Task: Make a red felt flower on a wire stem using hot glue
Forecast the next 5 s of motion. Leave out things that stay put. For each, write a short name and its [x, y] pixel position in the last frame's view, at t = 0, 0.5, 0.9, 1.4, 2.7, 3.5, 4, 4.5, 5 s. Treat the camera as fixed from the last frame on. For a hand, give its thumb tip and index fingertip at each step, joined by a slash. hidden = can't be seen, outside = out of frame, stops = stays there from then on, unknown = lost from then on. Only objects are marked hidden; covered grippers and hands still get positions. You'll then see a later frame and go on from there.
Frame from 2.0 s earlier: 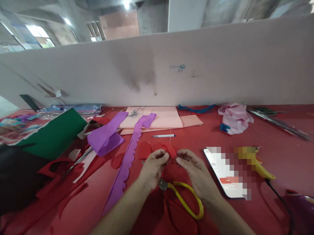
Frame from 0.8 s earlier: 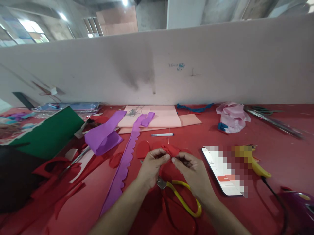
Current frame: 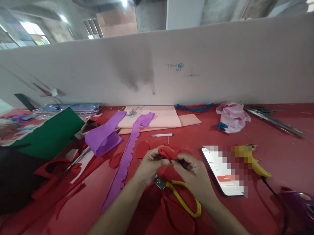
red felt flower on wire stem: [167, 153] [167, 152] [168, 152] [166, 154] [177, 159] [169, 153] [167, 153] [166, 153] [164, 155]
left hand: [172, 162]/[173, 156] [168, 162]/[163, 138] [173, 161]/[173, 156] [172, 161]/[171, 159] [175, 165]/[173, 164] [170, 156]/[166, 155] [172, 160]/[171, 158] [171, 159]/[171, 157] [170, 162]/[168, 158]
right hand: [174, 161]/[172, 163] [174, 161]/[173, 163] [172, 161]/[172, 164] [171, 163]/[170, 165] [184, 154]/[183, 155] [170, 163]/[168, 158] [173, 163]/[171, 162] stops

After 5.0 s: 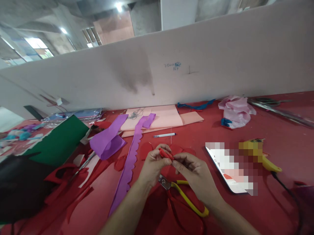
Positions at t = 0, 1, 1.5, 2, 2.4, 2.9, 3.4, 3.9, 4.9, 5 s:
red felt flower on wire stem: [166, 155] [170, 153] [169, 156] [170, 152] [173, 152] [170, 150] [169, 153] [167, 152] [176, 153] [178, 154]
left hand: [172, 161]/[170, 158] [173, 159]/[170, 156] [174, 161]/[169, 160] [173, 158]/[169, 157] [171, 155]/[171, 155] [172, 156]/[170, 154] [166, 151]/[165, 148] [162, 151]/[163, 146] [175, 159]/[173, 162] [176, 159]/[173, 162]
right hand: [174, 162]/[173, 161] [176, 161]/[177, 158] [174, 164]/[175, 160] [175, 160]/[175, 159] [176, 158]/[177, 158] [175, 159]/[176, 156] [175, 157]/[176, 157] [175, 159]/[176, 159] [187, 151]/[181, 150] [186, 151]/[182, 151]

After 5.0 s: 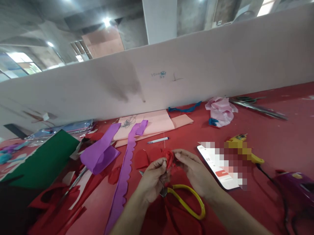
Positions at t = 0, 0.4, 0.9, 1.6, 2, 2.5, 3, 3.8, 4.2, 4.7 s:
red felt flower on wire stem: [169, 159] [172, 165] [173, 172] [168, 164] [168, 159] [166, 156] [166, 154] [164, 155] [165, 156] [162, 157]
left hand: [168, 163]/[166, 167] [170, 167]/[167, 173] [170, 175]/[163, 180] [167, 167]/[161, 172] [167, 164]/[165, 168] [165, 158]/[164, 162] [164, 158]/[163, 164] [165, 162]/[162, 163] stops
right hand: [176, 155]/[173, 155] [177, 155]/[175, 159] [176, 159]/[176, 164] [176, 154]/[173, 159] [171, 163]/[171, 161] [167, 163]/[169, 163] [168, 162]/[167, 165] [167, 164]/[167, 166] stops

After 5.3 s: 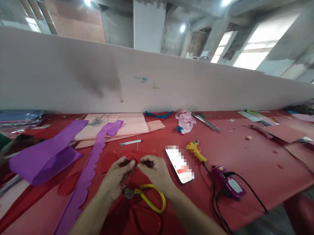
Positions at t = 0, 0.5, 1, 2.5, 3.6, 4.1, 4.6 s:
yellow and red hot glue gun: [195, 150] [192, 150] hidden [163, 179] [163, 180] [187, 150] [186, 150]
left hand: [137, 163]/[134, 161] [130, 161]/[126, 163] [134, 160]/[129, 161] [137, 165]/[133, 164] [137, 165]/[134, 164] [135, 164]/[131, 165] [134, 163]/[130, 166]
right hand: [139, 165]/[138, 166] [193, 153]/[192, 148] unknown

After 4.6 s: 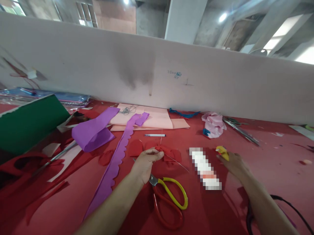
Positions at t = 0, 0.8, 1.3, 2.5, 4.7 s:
left hand: [165, 154]/[159, 155] [164, 151]/[159, 153] [166, 152]/[162, 151] [167, 155]/[164, 150] [164, 151]/[161, 149]

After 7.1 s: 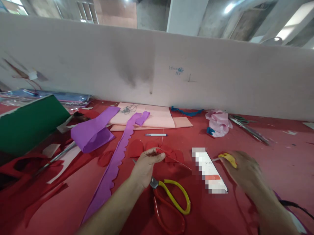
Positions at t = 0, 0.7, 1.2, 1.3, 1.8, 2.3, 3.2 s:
left hand: [166, 155]/[162, 152] [167, 156]/[165, 152] [167, 156]/[167, 155] [168, 156]/[166, 154] [168, 157]/[165, 153] [172, 159]/[170, 153] [170, 160]/[166, 154]
right hand: [219, 157]/[219, 156] [171, 162]/[170, 160] [171, 163]/[168, 158] [172, 163]/[168, 157] [174, 163]/[169, 158] [174, 158]/[172, 156] [173, 160]/[172, 161]

